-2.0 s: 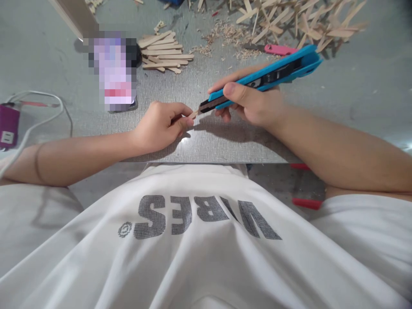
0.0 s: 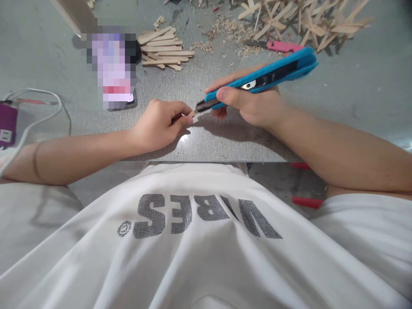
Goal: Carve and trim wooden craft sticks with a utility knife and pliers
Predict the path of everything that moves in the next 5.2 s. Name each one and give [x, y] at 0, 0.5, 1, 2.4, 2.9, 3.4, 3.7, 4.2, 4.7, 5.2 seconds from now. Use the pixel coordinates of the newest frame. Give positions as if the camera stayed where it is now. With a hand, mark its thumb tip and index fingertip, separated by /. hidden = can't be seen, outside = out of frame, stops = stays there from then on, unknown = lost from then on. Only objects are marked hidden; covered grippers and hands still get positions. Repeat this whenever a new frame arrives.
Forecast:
blue utility knife: [257, 80] [265, 88] [268, 103] [252, 92] [246, 109] [244, 138] [234, 146] [232, 148] [229, 150] [225, 151]
wooden craft stick: [192, 113] [198, 112] [199, 115] [196, 122] stops
left hand: [189, 120]/[190, 127] [185, 115]/[186, 120] [181, 114]/[185, 120] [182, 116]/[186, 123] [182, 116]/[182, 123] [185, 119]/[184, 125] [186, 122]/[184, 126] [185, 122]/[183, 126] [183, 124]/[181, 128] [176, 123]/[175, 127]
right hand: [208, 95]/[203, 100] [218, 89]/[207, 95] [224, 107]/[214, 95] [205, 108]/[199, 107] [204, 124]/[195, 116] [207, 136]/[204, 127] [204, 144]/[199, 132] [202, 144]/[199, 133] [204, 142]/[194, 136] [202, 140]/[191, 133]

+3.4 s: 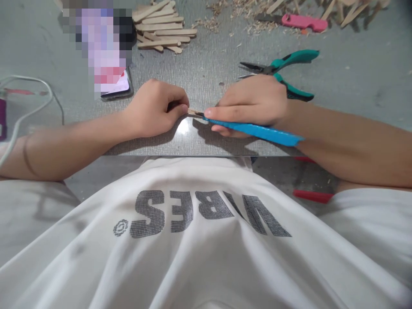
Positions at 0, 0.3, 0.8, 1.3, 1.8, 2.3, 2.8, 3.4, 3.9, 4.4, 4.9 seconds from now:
blue utility knife: [250, 130] [238, 139] [236, 140] [233, 142] [228, 144] [224, 149] [224, 150] [230, 144] [231, 143] [231, 138] [234, 133]
wooden craft stick: [195, 112] [197, 114] [197, 113] [197, 113] [196, 111] [196, 109] [196, 111] [200, 98] [202, 101] [203, 92] [201, 91]
left hand: [185, 110]/[184, 117] [187, 112]/[185, 117] [185, 112]/[183, 117] [183, 115]/[181, 120] [176, 114]/[175, 119] [177, 114]/[172, 122] [178, 113]/[175, 121] [192, 111]/[181, 113] [185, 108]/[183, 115] [193, 111]/[181, 113] [191, 110]/[183, 110]
right hand: [210, 128]/[206, 118] [206, 137]/[201, 124] [204, 137]/[200, 125] [206, 135]/[196, 128] [204, 133]/[192, 125] [201, 136]/[189, 129] [204, 138]/[193, 135] [206, 136]/[193, 127] [206, 134]/[194, 125] [206, 133]/[196, 125] [207, 131]/[200, 118]

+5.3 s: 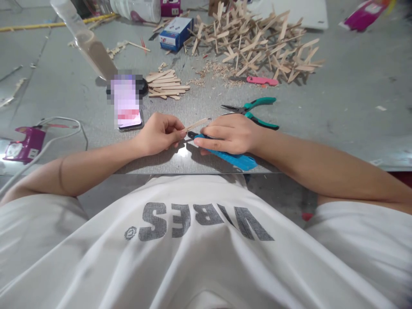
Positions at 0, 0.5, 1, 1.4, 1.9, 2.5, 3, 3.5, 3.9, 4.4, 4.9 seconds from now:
blue utility knife: [221, 154] [220, 154] [211, 156] [219, 162] [227, 175] [245, 203] [212, 144] [213, 146] [213, 147] [211, 145] [242, 166]
wooden craft stick: [196, 124] [193, 124] [189, 122] [188, 127] [191, 124] [192, 125] [190, 131] [193, 139] [193, 138] [194, 133] [189, 156]
left hand: [187, 137]/[182, 138] [185, 134]/[180, 138] [182, 133]/[176, 139] [182, 133]/[178, 139] [186, 133]/[179, 138] [186, 133]/[180, 137] [191, 136]/[186, 126] [195, 149]/[189, 140] [191, 146]/[183, 140] [188, 135]/[184, 141] [181, 146]/[177, 154]
right hand: [201, 152]/[194, 144] [199, 146]/[194, 140] [196, 141]/[188, 138] [197, 154]/[195, 145] unknown

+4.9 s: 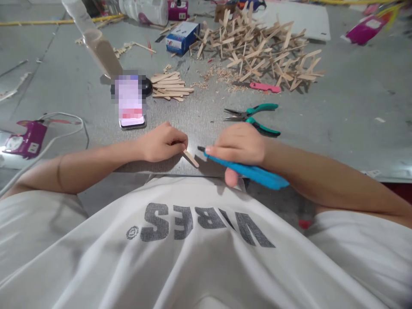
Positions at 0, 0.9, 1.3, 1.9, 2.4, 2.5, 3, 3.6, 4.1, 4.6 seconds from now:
blue utility knife: [243, 170] [224, 178] [227, 175] [220, 171] [226, 169] [226, 170] [230, 164] [231, 161] [222, 171] [220, 175]
wooden craft stick: [190, 157] [186, 155] [187, 151] [193, 142] [198, 138] [198, 139] [197, 139] [195, 141] [197, 140] [194, 144]
left hand: [183, 148]/[178, 155] [183, 150]/[182, 158] [182, 148]/[181, 156] [183, 143]/[179, 152] [182, 137]/[182, 147] [183, 138]/[183, 147] [182, 139]/[183, 146] [182, 140]/[183, 144] [182, 139]/[182, 148] [180, 142]/[180, 151]
right hand: [220, 177]/[204, 153] [203, 180]/[193, 169] [203, 177]/[195, 164] [203, 164]/[193, 157] [204, 169]/[201, 155] [204, 169]/[198, 156] [205, 163]/[197, 151] [203, 161]/[196, 149] [201, 164]/[195, 155] [203, 163]/[195, 161]

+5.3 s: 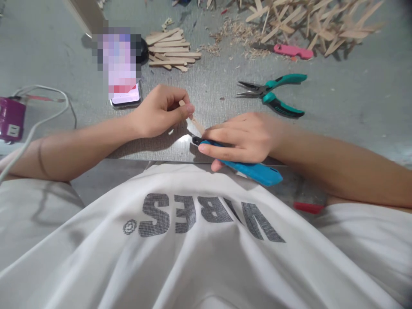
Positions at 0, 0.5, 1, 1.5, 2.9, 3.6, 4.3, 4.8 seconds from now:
blue utility knife: [236, 166] [256, 137] [260, 135] [249, 139] [252, 139] [257, 119] [262, 98] [257, 112]
wooden craft stick: [192, 119] [188, 148] [188, 150] [190, 150] [193, 152] [197, 114] [193, 113] [189, 115]
left hand: [202, 108]/[181, 120] [190, 127]/[178, 135] [186, 137]/[193, 128] [192, 166]/[189, 135] [197, 163]/[187, 138] [198, 129]/[181, 143] [194, 126]/[179, 138] [189, 122]/[182, 130]
right hand: [210, 170]/[200, 152] [211, 145]/[200, 136] [207, 143]/[199, 137] [201, 146]/[193, 141] [198, 148]/[197, 148] unknown

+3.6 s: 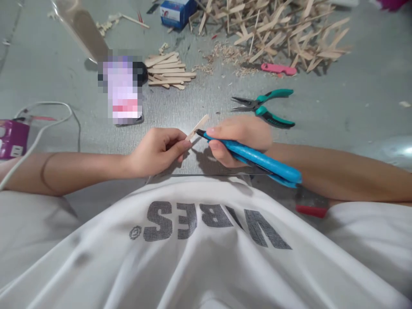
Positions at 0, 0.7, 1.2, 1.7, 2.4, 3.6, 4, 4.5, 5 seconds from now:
blue utility knife: [253, 134] [256, 115] [252, 128] [247, 132] [246, 124] [239, 144] [239, 150] [239, 145] [241, 117]
wooden craft stick: [196, 130] [193, 128] [189, 130] [189, 132] [190, 135] [189, 145] [190, 144] [191, 145] [194, 146]
left hand: [198, 144]/[182, 157] [194, 140]/[180, 151] [189, 137]/[182, 143] [186, 136]/[180, 144] [184, 135]/[178, 146] [180, 141]/[172, 150] [182, 142]/[172, 150] stops

